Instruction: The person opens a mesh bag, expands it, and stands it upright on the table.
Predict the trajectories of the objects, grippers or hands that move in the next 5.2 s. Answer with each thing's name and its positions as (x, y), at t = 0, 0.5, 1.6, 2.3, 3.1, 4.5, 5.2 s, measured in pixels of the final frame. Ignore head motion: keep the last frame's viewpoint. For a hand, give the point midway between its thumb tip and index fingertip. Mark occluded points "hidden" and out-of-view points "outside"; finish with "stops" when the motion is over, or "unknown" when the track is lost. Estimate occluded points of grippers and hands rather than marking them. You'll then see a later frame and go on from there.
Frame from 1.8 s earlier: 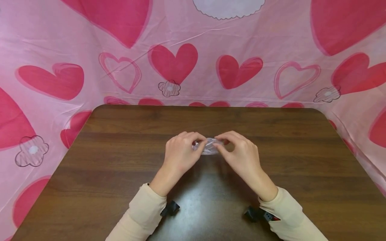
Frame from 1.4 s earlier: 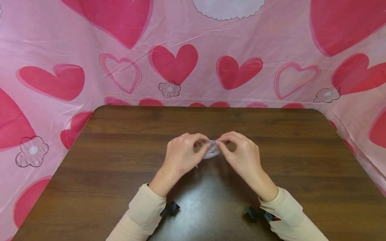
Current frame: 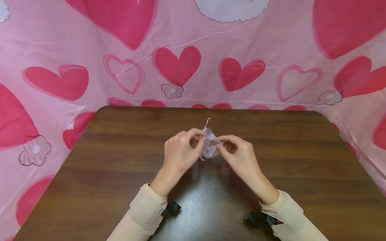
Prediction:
sheer white mesh drawstring bag: (209, 144) (214, 143) (214, 146) (212, 148) (213, 154) (216, 152) (214, 145)
left hand: (203, 137) (208, 139) (209, 139) (206, 139) (212, 141) (210, 145) (205, 145)

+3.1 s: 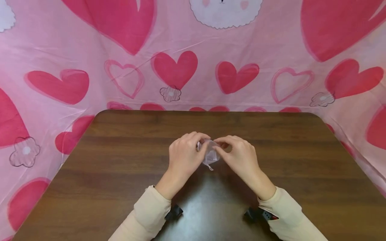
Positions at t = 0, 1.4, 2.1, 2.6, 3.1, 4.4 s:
sheer white mesh drawstring bag: (210, 153) (213, 151) (211, 144) (214, 146) (211, 147) (209, 148)

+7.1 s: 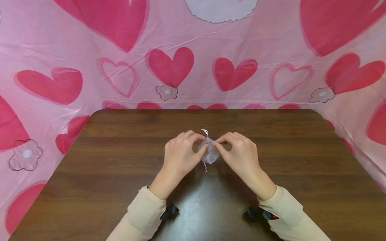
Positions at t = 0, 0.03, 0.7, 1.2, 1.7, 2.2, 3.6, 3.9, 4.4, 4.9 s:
sheer white mesh drawstring bag: (210, 151) (210, 151) (208, 149) (207, 152) (206, 148) (207, 150) (204, 145) (206, 144) (210, 149) (206, 145)
left hand: (205, 142) (205, 142) (203, 142) (203, 142) (198, 140) (200, 141) (196, 136) (197, 138) (204, 143) (199, 141)

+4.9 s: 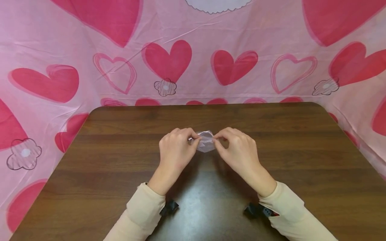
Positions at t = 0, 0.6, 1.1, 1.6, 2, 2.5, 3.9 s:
sheer white mesh drawstring bag: (205, 142) (207, 144) (207, 147) (206, 141) (208, 146) (199, 140) (210, 124)
left hand: (197, 137) (200, 134) (204, 138) (199, 133) (201, 135) (191, 128) (190, 129)
right hand: (215, 139) (211, 140) (213, 139) (214, 137) (213, 137) (214, 134) (227, 126)

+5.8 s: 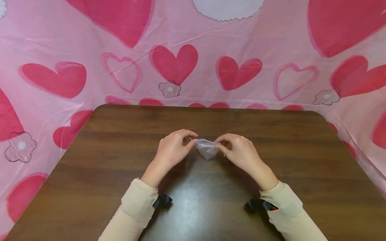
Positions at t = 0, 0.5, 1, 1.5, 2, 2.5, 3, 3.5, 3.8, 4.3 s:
left hand: (197, 139) (200, 137) (204, 142) (202, 142) (202, 142) (200, 146) (204, 144) (205, 140) (202, 141) (201, 146)

